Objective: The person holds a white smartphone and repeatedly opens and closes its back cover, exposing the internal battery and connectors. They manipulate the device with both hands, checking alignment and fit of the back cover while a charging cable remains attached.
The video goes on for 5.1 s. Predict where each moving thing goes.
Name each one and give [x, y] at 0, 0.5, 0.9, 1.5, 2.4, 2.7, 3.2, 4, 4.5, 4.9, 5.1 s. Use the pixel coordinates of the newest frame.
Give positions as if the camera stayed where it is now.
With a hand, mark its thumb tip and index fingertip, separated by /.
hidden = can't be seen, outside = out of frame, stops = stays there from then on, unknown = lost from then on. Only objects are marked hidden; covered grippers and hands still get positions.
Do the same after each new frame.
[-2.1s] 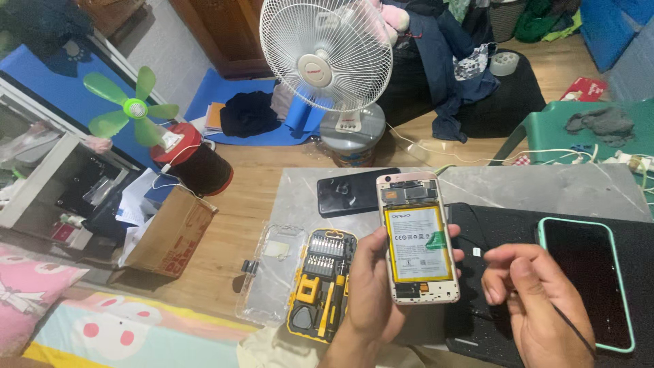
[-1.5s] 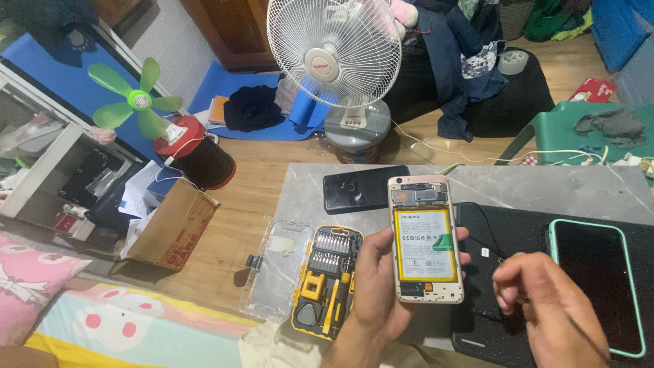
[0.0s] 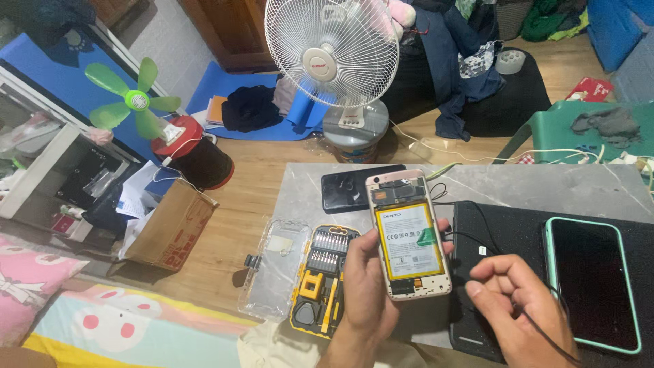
white OPPO smartphone with exposed battery: [409, 236] [429, 237] [436, 237] [440, 239] [433, 235] [432, 235] [421, 236] [416, 229] [434, 231] stops
left hand: [382, 232]/[424, 213] [394, 237]/[442, 206] [397, 245]/[426, 210] [402, 255]/[429, 212] [402, 246]/[416, 204] [404, 244]/[419, 204] [394, 241]/[431, 216] [409, 250]/[413, 211] [440, 281]/[403, 203] [436, 279]/[417, 207] [438, 283]/[413, 208]
right hand: [471, 288]/[479, 275] [444, 293]/[438, 265] [464, 301]/[454, 263] [471, 305]/[468, 269] [477, 297]/[462, 262] [477, 292]/[461, 259] [466, 279]/[457, 270] [474, 276]/[458, 279] [494, 269]/[473, 277] [492, 270]/[470, 286] [487, 272]/[471, 284]

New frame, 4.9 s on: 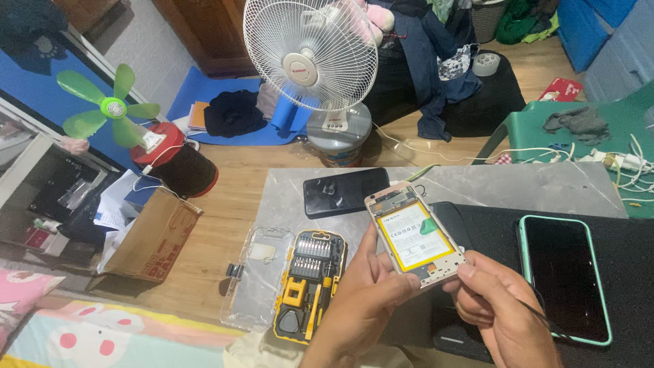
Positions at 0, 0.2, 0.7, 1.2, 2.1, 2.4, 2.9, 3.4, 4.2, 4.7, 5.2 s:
white OPPO smartphone with exposed battery: [413, 234] [412, 234] [409, 228] [415, 221] [381, 214] [371, 209] [375, 213] [394, 213] [399, 212] [406, 212] [409, 216]
left hand: [413, 282]/[395, 210] [415, 285]/[391, 211] [420, 298]/[375, 207] [413, 284]/[389, 213] [384, 271]/[355, 206] [376, 265]/[346, 204] [376, 270]/[348, 206] [397, 268]/[373, 215] [393, 252]/[391, 226] [402, 251]/[400, 223] [400, 263]/[400, 231]
right hand: [469, 269]/[449, 286] [464, 271]/[450, 283] [462, 278]/[440, 278] [456, 259]/[442, 268] [464, 260]/[445, 238] [451, 242]/[430, 249] [422, 259]/[412, 238] [432, 252]/[422, 239] [430, 252]/[420, 239] [437, 251]/[429, 242] [453, 246]/[440, 240]

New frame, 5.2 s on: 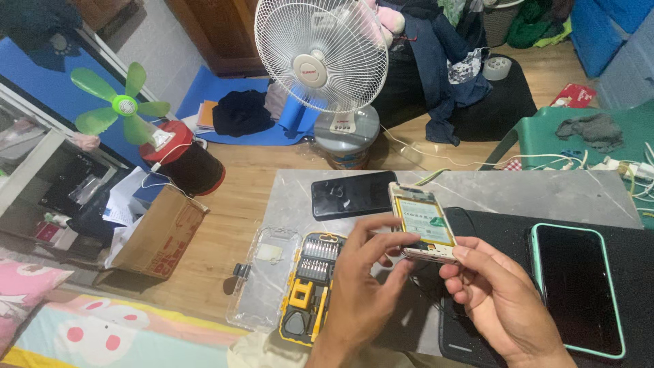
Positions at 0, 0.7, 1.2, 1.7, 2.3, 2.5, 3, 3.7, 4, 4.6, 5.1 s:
white OPPO smartphone with exposed battery: [422, 219] [421, 236] [427, 244] [428, 251] [428, 253] [430, 253] [431, 257] [432, 261] [430, 257] [430, 262] [434, 263]
left hand: [412, 266]/[414, 234] [420, 257]/[417, 238] [422, 256]/[417, 240] [424, 260]/[422, 242] [426, 264]/[423, 244] [424, 263]/[421, 243] [426, 267]/[427, 246] [436, 268]/[431, 254] [423, 267]/[422, 249] [429, 269]/[426, 253] [423, 267]/[420, 252]
right hand: [465, 251]/[451, 244] [461, 245]/[451, 252] [444, 259]/[441, 241] [446, 260]/[445, 243] [450, 261]/[451, 246] [453, 261]/[456, 247] [454, 261]/[456, 247] [448, 263]/[447, 251] [452, 262]/[456, 249] [440, 272]/[444, 252] [438, 272]/[440, 253]

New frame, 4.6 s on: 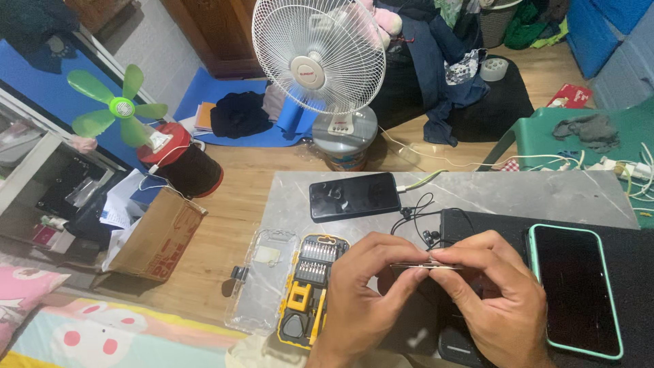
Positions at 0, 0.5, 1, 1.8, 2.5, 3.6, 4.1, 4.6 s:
white OPPO smartphone with exposed battery: [426, 265] [431, 265] [431, 268] [426, 268] [426, 270] [410, 253] [399, 230] [405, 234]
left hand: [425, 272]/[423, 255] [419, 270]/[416, 255] [424, 271]/[419, 262] [415, 273]/[413, 256] [420, 275]/[412, 265] [371, 252]/[390, 227] [379, 239]/[367, 202] [394, 255]/[379, 217]
right hand: [436, 274]/[440, 254] [435, 274]/[437, 255] [434, 272]/[439, 257] [425, 278]/[429, 256] [428, 276]/[432, 259] [433, 310]/[442, 291] [454, 273]/[446, 229] [452, 270]/[443, 242]

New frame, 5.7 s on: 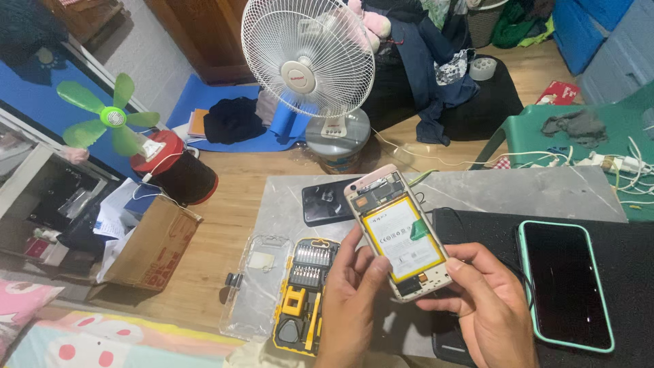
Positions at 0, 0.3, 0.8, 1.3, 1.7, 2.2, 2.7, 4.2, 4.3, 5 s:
white OPPO smartphone with exposed battery: [399, 233] [395, 233] [391, 235] [383, 235] [375, 231] [374, 238] [382, 240] [380, 247] [379, 247] [392, 253]
left hand: [385, 261]/[365, 224] [394, 272]/[365, 223] [381, 267]/[372, 223] [381, 260]/[367, 217] [394, 262]/[354, 218] [377, 263]/[388, 224] [388, 262]/[395, 229] [389, 268]/[385, 238] [385, 261]/[389, 241] [395, 279]/[415, 267]
right hand: [459, 264]/[439, 255] [462, 265]/[431, 253] [444, 274]/[422, 258] [423, 280]/[412, 263] [406, 294]/[401, 263] [396, 297]/[396, 262] [409, 303]/[403, 270] [426, 299]/[416, 282] [427, 298]/[419, 282] [436, 274]/[441, 251]

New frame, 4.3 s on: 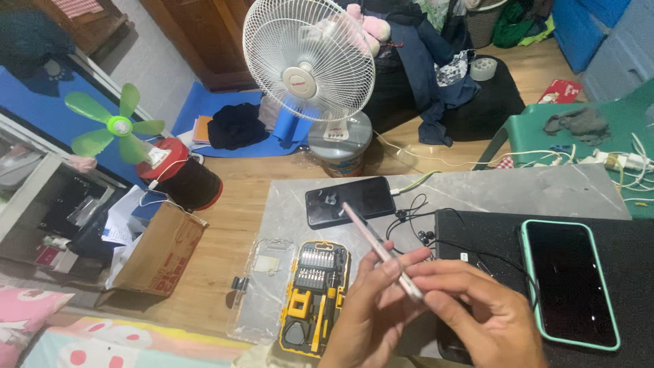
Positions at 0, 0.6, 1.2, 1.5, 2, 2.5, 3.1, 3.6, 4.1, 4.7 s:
white OPPO smartphone with exposed battery: [381, 250] [394, 257] [397, 260] [398, 256] [405, 255] [417, 262] [427, 267] [421, 289] [423, 296] [427, 300]
left hand: [387, 265]/[391, 244] [397, 282]/[417, 270] [412, 266]/[408, 243] [413, 260]/[409, 243] [419, 258]/[413, 240] [424, 266]/[415, 251] [400, 249]/[399, 244] [397, 237]/[392, 232] [400, 241]/[394, 238] [407, 250]/[402, 246]
right hand: [430, 301]/[422, 285] [439, 277]/[442, 254] [430, 273]/[432, 250] [428, 268]/[432, 245] [431, 261]/[435, 243] [434, 261]/[438, 249] [421, 271]/[431, 244] [429, 258]/[425, 242] [432, 254]/[419, 246] [432, 257]/[423, 250]

